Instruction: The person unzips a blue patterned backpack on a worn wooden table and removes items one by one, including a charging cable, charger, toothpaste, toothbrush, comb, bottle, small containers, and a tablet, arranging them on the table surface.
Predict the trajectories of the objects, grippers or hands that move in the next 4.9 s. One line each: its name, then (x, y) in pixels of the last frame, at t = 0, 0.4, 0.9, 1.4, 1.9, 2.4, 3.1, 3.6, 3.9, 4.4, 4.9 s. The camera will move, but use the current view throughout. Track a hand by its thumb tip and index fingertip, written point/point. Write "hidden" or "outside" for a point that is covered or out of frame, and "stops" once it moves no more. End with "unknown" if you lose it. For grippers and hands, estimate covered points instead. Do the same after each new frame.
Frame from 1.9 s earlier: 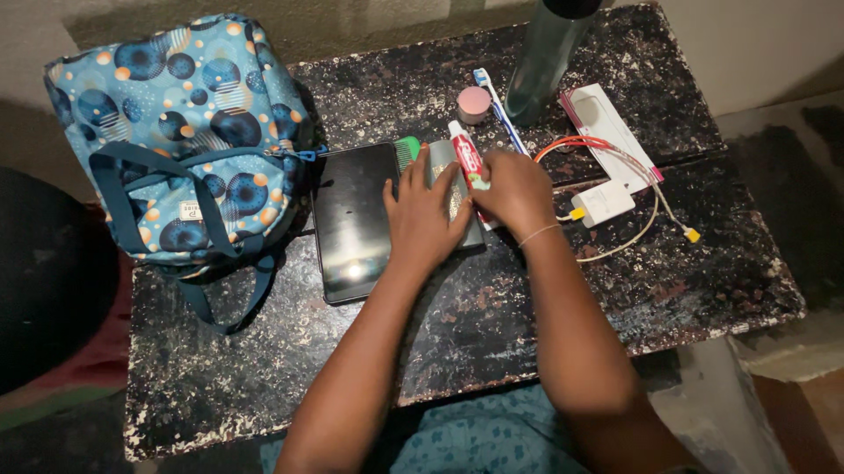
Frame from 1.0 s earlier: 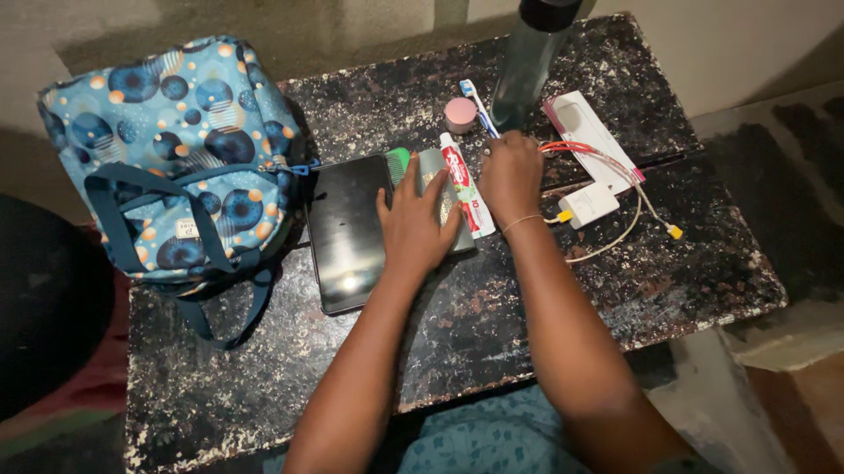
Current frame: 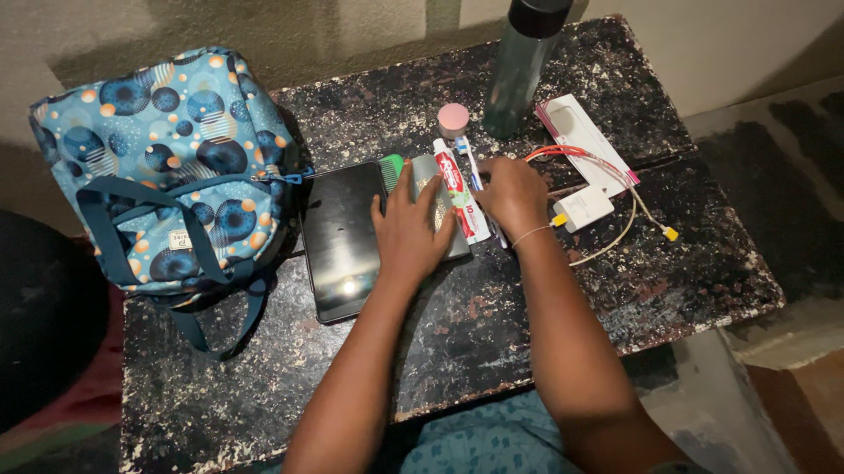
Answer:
blue and white toothbrush: (476, 180) (475, 186) (501, 174) stops
small metal keys: hidden hidden hidden hidden hidden hidden hidden (544, 154) (529, 168) (530, 168) (536, 149)
left hand: (453, 213)/(437, 176) (454, 213)/(439, 177) (454, 208)/(437, 173) (453, 215)/(460, 194) (556, 228)/(560, 198) (585, 236)/(592, 211) (566, 236)/(579, 218) (533, 197)/(525, 161) (523, 191)/(508, 162) (517, 191)/(510, 158) (569, 239)/(573, 219)
right hand: (467, 195)/(476, 170) (475, 187)/(479, 170) (486, 169)/(484, 161) (547, 136)/(543, 118) (592, 125)/(579, 113) (584, 141)/(571, 135) (558, 156)/(568, 151) (532, 152)/(527, 149) (522, 163)/(518, 159) (521, 159)/(516, 153) (528, 145)/(528, 143)

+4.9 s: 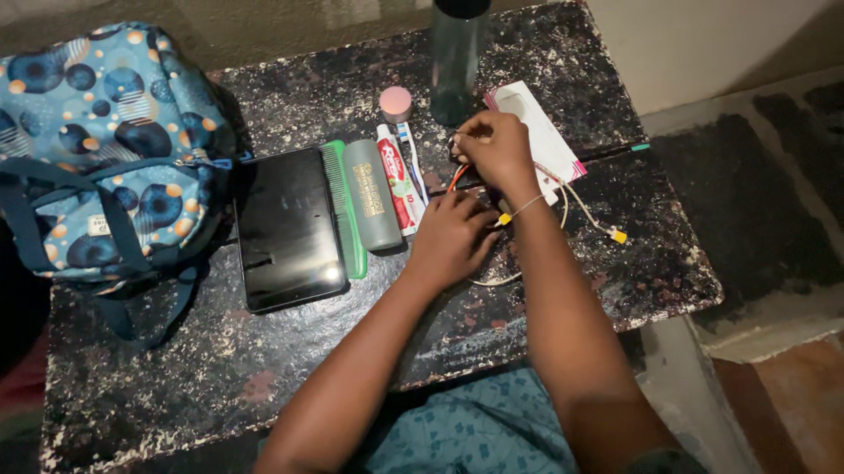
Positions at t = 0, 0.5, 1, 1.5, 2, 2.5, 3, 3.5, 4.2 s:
blue and white toothbrush: (417, 172) (417, 172) (417, 172) (417, 172) (417, 172) (417, 172) (417, 172) (417, 172) (372, 190)
flat white and pink box: (538, 136) (538, 136) (527, 116) (536, 111) (526, 113) (525, 105) (516, 108) (510, 123) (510, 123)
left hand: (489, 238)/(494, 218) (479, 238)/(484, 222) (479, 240)/(478, 229) (483, 241)/(483, 221) (479, 242)/(479, 222) (480, 244)/(480, 224) (389, 201)/(385, 187) (314, 186)/(314, 182) (328, 193)/(329, 187)
right hand: (459, 138)/(459, 136) (469, 136)/(470, 126) (534, 129)/(544, 114) (528, 147)/(557, 117) (535, 117)/(551, 105) (527, 135)/(536, 125) (479, 126)/(484, 113) (403, 172)/(402, 161) (404, 187)/(414, 173)

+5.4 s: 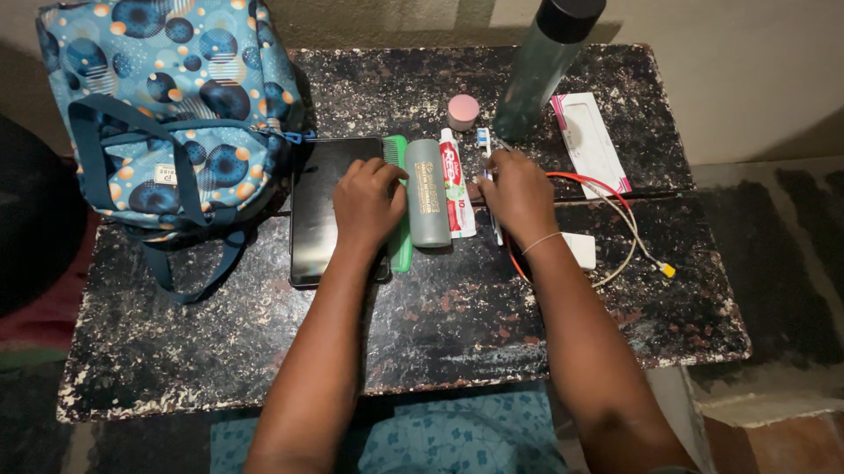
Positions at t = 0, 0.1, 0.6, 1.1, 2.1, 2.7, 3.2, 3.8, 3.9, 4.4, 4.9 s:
blue and white toothbrush: (489, 178) (490, 178) (479, 193) stops
grey bottle with gold lettering: (427, 194) (427, 194) (427, 194) (427, 194) (427, 194) (418, 187) (423, 183) (411, 187) stops
green comb: (401, 207) (401, 207) (401, 207) (401, 207) (401, 207) (401, 207) (401, 207) (391, 199) (391, 199) (391, 188) (393, 191)
left hand: (398, 183)/(402, 178) (398, 183)/(402, 178) (400, 183)/(402, 175) (400, 183)/(404, 175) (392, 178)/(394, 163) (377, 172)/(378, 165) (375, 172)/(378, 166) (356, 169)/(355, 164) (353, 170)/(354, 166) (347, 181)/(322, 161) (342, 181)/(321, 159)
right hand: (480, 180)/(491, 166) (473, 175)/(487, 160) (447, 188)/(449, 169) (459, 189)/(465, 173) (439, 189)/(450, 163) (410, 245)/(406, 192) (412, 234)/(413, 187) (392, 253)/(396, 238) (393, 254)/(399, 240) (392, 254)/(399, 230) (374, 301)/(362, 251)

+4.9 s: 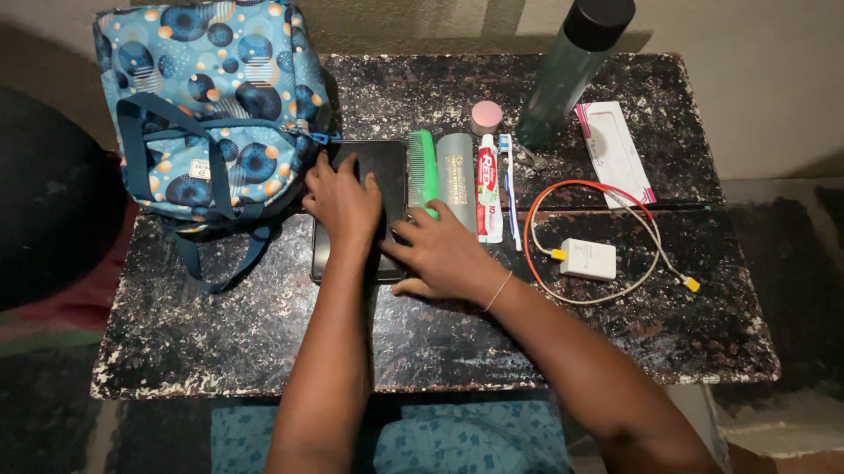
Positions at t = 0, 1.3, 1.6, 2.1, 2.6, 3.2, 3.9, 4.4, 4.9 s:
grey bottle with gold lettering: (456, 180) (456, 180) (456, 180) (456, 180) (456, 180) (456, 180) (456, 180) (450, 163) (454, 164)
left hand: (371, 179)/(351, 157) (356, 164)/(343, 146) (355, 162)/(342, 147) (332, 156)/(332, 146) (336, 158)/(333, 148) (339, 161)/(335, 151) (345, 165)/(342, 153) stops
right hand: (398, 296)/(388, 246) (385, 287)/(382, 246) (367, 262)/(371, 223) (353, 217)/(376, 177) (357, 227)/(381, 170) (360, 228)/(387, 170) (362, 232)/(383, 170) (398, 211)/(421, 180) (440, 206)/(446, 192)

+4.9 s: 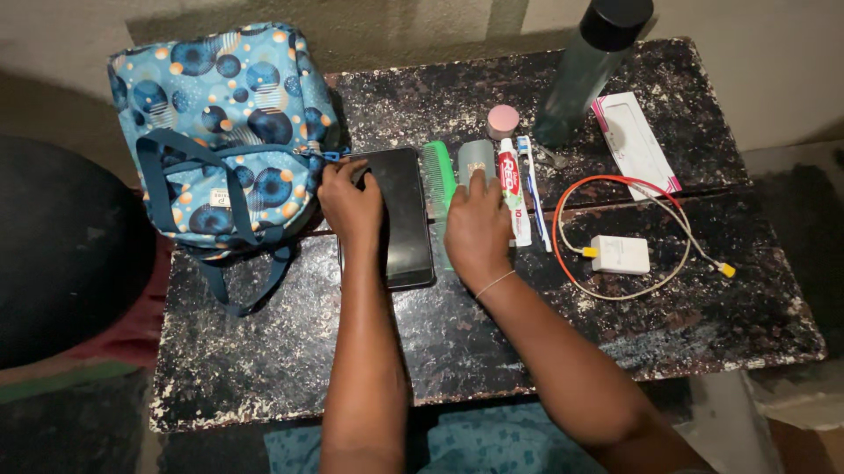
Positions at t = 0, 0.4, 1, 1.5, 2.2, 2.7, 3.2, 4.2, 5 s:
red and white toothpaste tube: (513, 191) (513, 191) (513, 191) (513, 191) (513, 191) (513, 191) (513, 191) (513, 191) (501, 152)
grey bottle with gold lettering: (476, 166) (469, 165) (473, 189) (473, 189) (473, 189) (473, 189) (473, 189) (465, 176) (461, 192)
green comb: (440, 191) (440, 191) (435, 188) (435, 188) (435, 185) (433, 189) (432, 187) (434, 211) (434, 211)
right hand: (462, 208)/(467, 193) (462, 206)/(462, 184) (435, 235)/(431, 227) (435, 236)/(421, 200) (425, 237)/(409, 187) (422, 243)/(407, 186) (422, 237)/(413, 182) (474, 184)/(478, 165) (474, 178)/(489, 166)

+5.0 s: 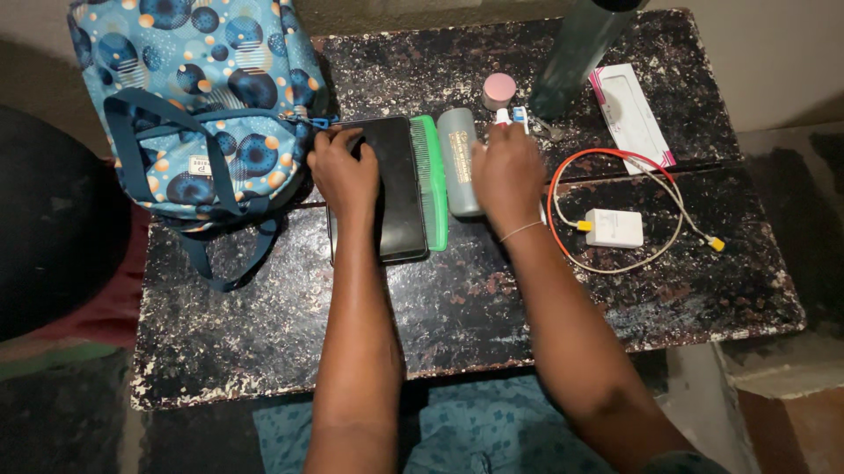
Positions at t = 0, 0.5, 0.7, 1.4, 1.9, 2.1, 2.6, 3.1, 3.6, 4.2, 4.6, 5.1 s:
red and white toothpaste tube: (502, 120) (491, 139) (487, 139) (496, 168) stops
blue and white toothbrush: (521, 121) (521, 121) (521, 121) (511, 136) (515, 138) (519, 168) (519, 168) (519, 168) (519, 168) (519, 168) (519, 168) hidden
small metal keys: (549, 130) (549, 130) (549, 130) hidden hidden hidden (549, 130) (544, 129) (557, 111) (544, 135) (535, 133) hidden
right hand: (474, 146)/(490, 135) (491, 150)/(495, 133) (491, 153)/(494, 134) (520, 152)/(517, 138) (523, 151)/(518, 140) (515, 149)/(519, 139) (569, 138)/(561, 125) (554, 134)/(556, 126) (568, 108)/(569, 92) (563, 124)/(557, 107) (565, 124)/(566, 104) (501, 131)/(493, 112)

